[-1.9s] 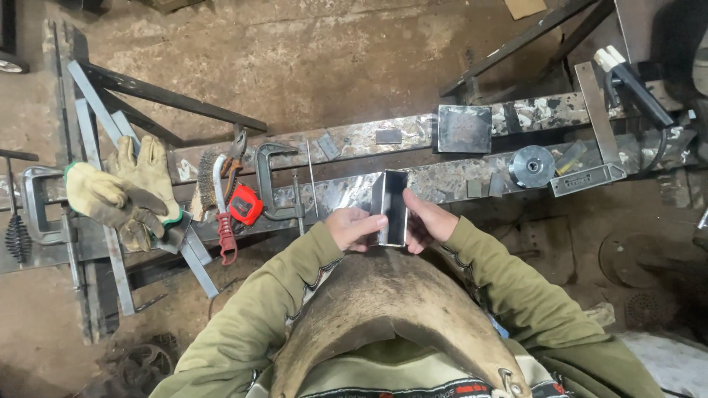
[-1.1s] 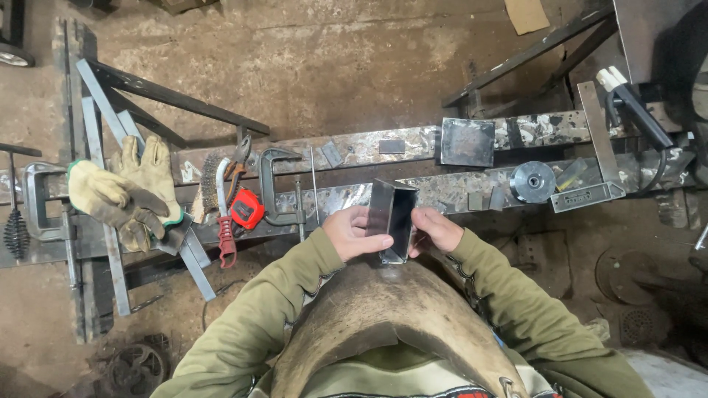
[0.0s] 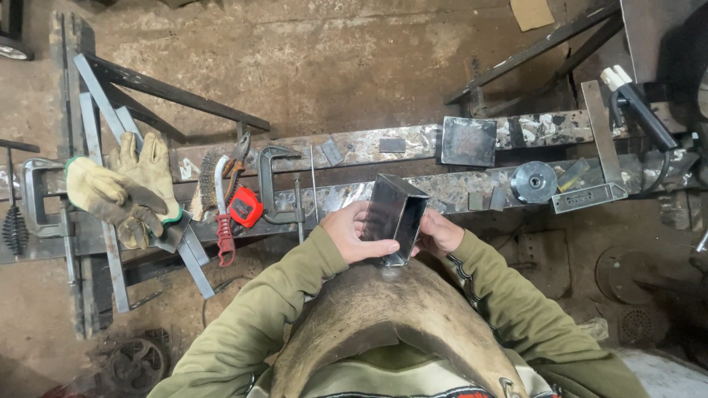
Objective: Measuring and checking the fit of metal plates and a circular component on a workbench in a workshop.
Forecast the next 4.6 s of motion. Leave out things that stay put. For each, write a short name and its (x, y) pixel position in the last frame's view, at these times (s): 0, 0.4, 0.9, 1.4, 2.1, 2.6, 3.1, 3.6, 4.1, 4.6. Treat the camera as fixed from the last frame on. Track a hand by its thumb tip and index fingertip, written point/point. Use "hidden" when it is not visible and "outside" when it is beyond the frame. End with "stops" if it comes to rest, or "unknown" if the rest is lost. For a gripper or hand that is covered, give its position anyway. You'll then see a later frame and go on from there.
square open-sided steel box: (396, 219) (413, 223) (418, 235) (386, 200) (376, 201) (385, 205) (396, 206) (396, 208) stops
left hand: (392, 249)/(381, 211) (396, 251)/(377, 212) (400, 305)/(389, 174) (373, 228)/(364, 166) (363, 210)/(356, 176) (371, 212)/(368, 182) (386, 217)/(379, 181) (386, 220)/(381, 186) (379, 212)/(382, 197) (364, 194)/(375, 214)
right hand: (429, 219)/(396, 221) (447, 227)/(397, 208) (471, 211)/(400, 200) (440, 193)/(381, 222) (404, 237)/(393, 249) (418, 244)/(410, 244) (432, 240)/(434, 227) (435, 242)/(437, 228) (430, 228)/(441, 176) (419, 229)/(423, 196)

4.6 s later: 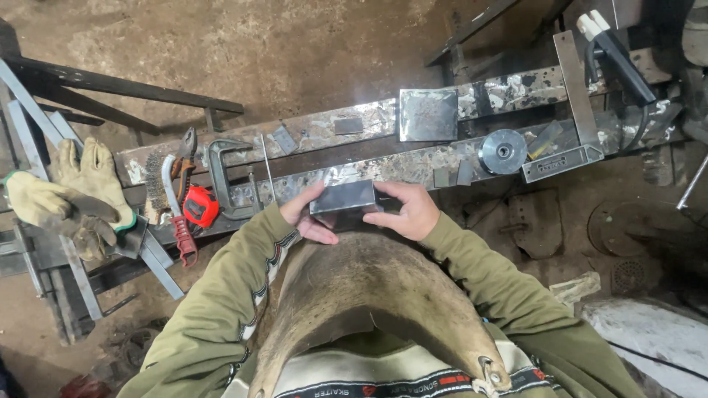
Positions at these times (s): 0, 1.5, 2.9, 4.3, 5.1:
square open-sided steel box: (345, 202) (339, 188) (341, 195) (370, 185) (356, 188)
left hand: (317, 186)/(336, 203) (328, 181)/(336, 171) (334, 189)/(335, 164) (384, 228)/(353, 158) (346, 222)/(348, 159)
right hand: (368, 222)/(371, 186) (379, 211)/(366, 208) (372, 241)/(358, 216) (382, 216)/(387, 202) (493, 177)/(518, 120)

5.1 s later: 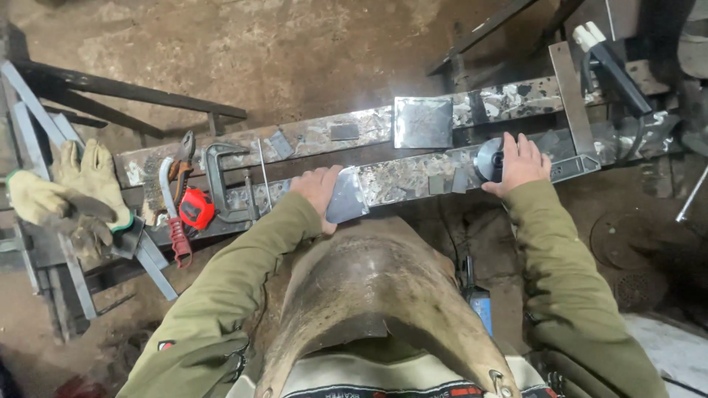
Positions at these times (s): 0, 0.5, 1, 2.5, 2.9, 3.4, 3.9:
square open-sided steel box: (345, 195) (342, 196) (337, 195) (324, 193) stops
round steel pulley wheel: (497, 160) (494, 164) (485, 169) (323, 202) stops
left hand: (335, 228)/(337, 165) (329, 226)/(339, 169) (324, 226)/(335, 167) (310, 227)/(304, 175) (314, 228)/(307, 187) stops
right hand: (484, 186)/(509, 130) (488, 189)/(499, 139) (477, 189)/(504, 139) (354, 222)/(345, 167) (349, 222)/(347, 191) stops

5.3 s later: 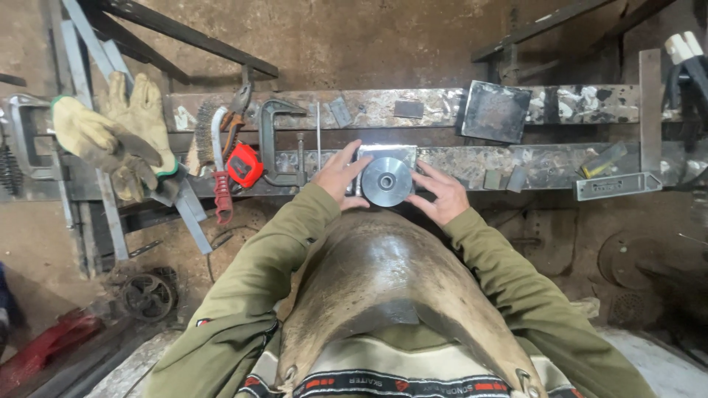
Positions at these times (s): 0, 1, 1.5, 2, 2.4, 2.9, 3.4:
left hand: (366, 205)/(372, 158) (295, 177)/(278, 154) (362, 201)/(361, 178) (360, 198)/(361, 178) (358, 195)/(351, 172) (267, 177)/(237, 146) (258, 181)/(224, 145)
right hand: (408, 200)/(410, 171) (424, 209)/(434, 203) (413, 201)/(418, 180) (412, 200)/(413, 180) (413, 199)/(414, 179) (438, 215)/(440, 203) (445, 233)/(448, 226)

